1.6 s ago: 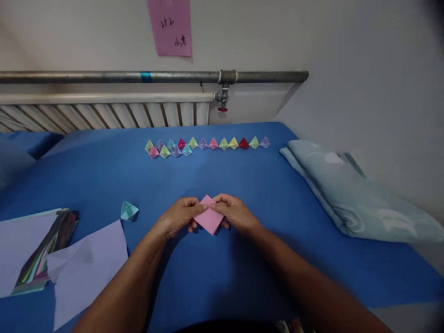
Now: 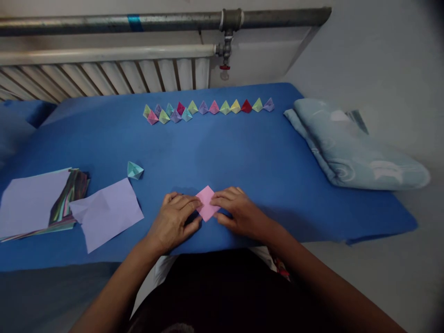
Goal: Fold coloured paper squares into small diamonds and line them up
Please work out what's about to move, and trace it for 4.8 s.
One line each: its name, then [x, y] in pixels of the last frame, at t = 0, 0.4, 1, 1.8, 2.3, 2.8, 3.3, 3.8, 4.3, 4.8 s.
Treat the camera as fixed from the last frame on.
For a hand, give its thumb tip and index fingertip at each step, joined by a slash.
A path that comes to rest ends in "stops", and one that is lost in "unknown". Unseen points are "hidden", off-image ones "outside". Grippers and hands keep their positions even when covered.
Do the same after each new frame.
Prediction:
left hand: [200, 216]/[205, 205] [201, 215]/[203, 205] [201, 208]/[203, 205] [196, 201]/[196, 200] [197, 200]/[197, 200] [197, 197]/[195, 200] [198, 196]/[194, 198] [196, 196]/[192, 197] [200, 204]/[212, 201] [203, 204]/[210, 204]
right hand: [217, 212]/[208, 207] [216, 212]/[209, 207] [215, 209]/[210, 206] [220, 199]/[218, 202] [221, 201]/[218, 203] [220, 197]/[220, 203] [219, 196]/[219, 202] [219, 197]/[221, 202] [218, 197]/[223, 200] [222, 199]/[226, 200]

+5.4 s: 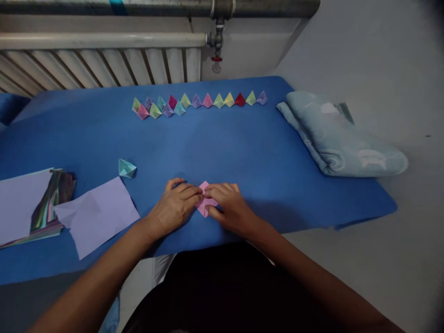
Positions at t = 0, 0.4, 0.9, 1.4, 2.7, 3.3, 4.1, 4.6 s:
left hand: [197, 199]/[204, 199] [190, 199]/[199, 198] [191, 204]/[196, 199] [194, 198]/[196, 196] [196, 191]/[190, 194] [199, 202]/[206, 196] [203, 188]/[207, 192] [200, 190]/[199, 188]
right hand: [209, 204]/[203, 200] [207, 209]/[201, 199] [206, 201]/[200, 200] [206, 197]/[204, 198] [205, 200]/[200, 191] [204, 198]/[203, 183] [232, 200]/[223, 192] [236, 200]/[227, 195]

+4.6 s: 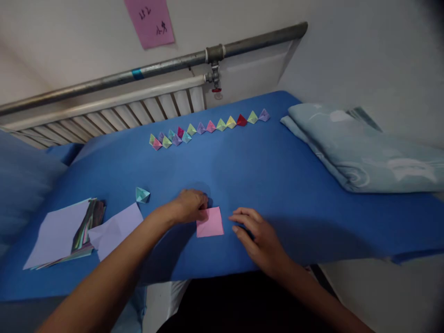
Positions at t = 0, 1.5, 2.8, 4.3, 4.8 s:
left hand: [203, 215]/[202, 213] [205, 228]/[209, 227] [202, 229]/[203, 232] [201, 230]/[200, 235] [201, 229]/[199, 236]
right hand: [237, 226]/[227, 220] [213, 229]/[211, 228] [223, 226]/[225, 231] [226, 226]/[228, 233] [226, 224]/[229, 232]

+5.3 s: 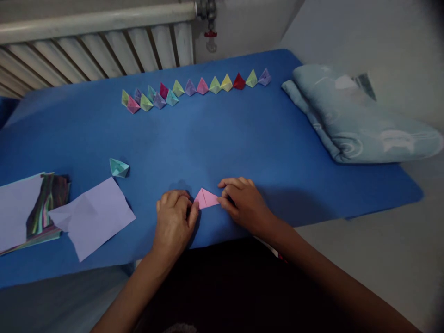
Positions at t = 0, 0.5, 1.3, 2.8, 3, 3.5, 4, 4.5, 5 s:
left hand: [196, 201]/[192, 208] [196, 201]/[194, 202] [197, 212]/[206, 204] [195, 222]/[205, 205] [196, 219]/[206, 204] [202, 213]/[209, 203] [207, 204]/[203, 206] [206, 203]/[205, 203] [199, 189]/[198, 191]
right hand: [221, 196]/[225, 203] [220, 196]/[224, 202] [214, 210]/[196, 202] [223, 205]/[201, 196] [217, 217]/[207, 198] [236, 217]/[227, 201] [241, 210]/[234, 199] [240, 210]/[234, 200] [235, 207]/[230, 198]

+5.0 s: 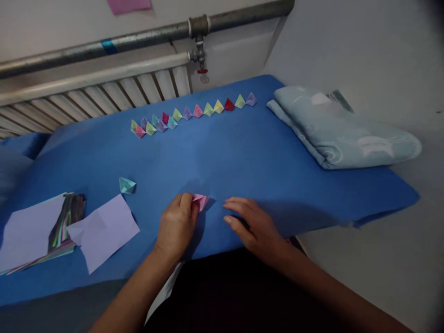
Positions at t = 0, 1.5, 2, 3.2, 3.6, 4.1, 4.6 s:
pink folded paper: [199, 202] [199, 205] [201, 210] stops
left hand: [195, 201]/[195, 203] [199, 203]/[193, 198] [199, 196]/[199, 200] [198, 214]/[208, 204] [198, 218]/[208, 210] [203, 221]/[205, 209] [201, 220]/[203, 208]
right hand: [227, 216]/[222, 208] [209, 206]/[203, 208] [202, 208]/[203, 196] [206, 217]/[200, 216] [219, 216]/[211, 216] [214, 213]/[205, 211] [213, 215]/[205, 211]

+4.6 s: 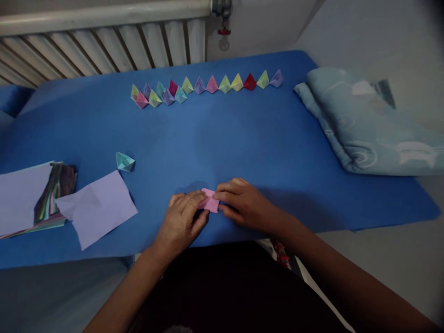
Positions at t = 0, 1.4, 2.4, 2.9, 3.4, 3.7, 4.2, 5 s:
left hand: [206, 210]/[210, 197] [207, 204]/[212, 197] [204, 200]/[201, 203] [203, 199]/[198, 204] [203, 199]/[198, 204] [202, 199]/[198, 201] [200, 201]/[208, 194] [202, 194]/[206, 191]
right hand: [220, 206]/[211, 200] [219, 197]/[214, 198] [218, 192]/[217, 197] [217, 191]/[216, 195] [215, 190]/[217, 195] [215, 192]/[217, 194] [218, 189]/[222, 189] [221, 189]/[224, 186]

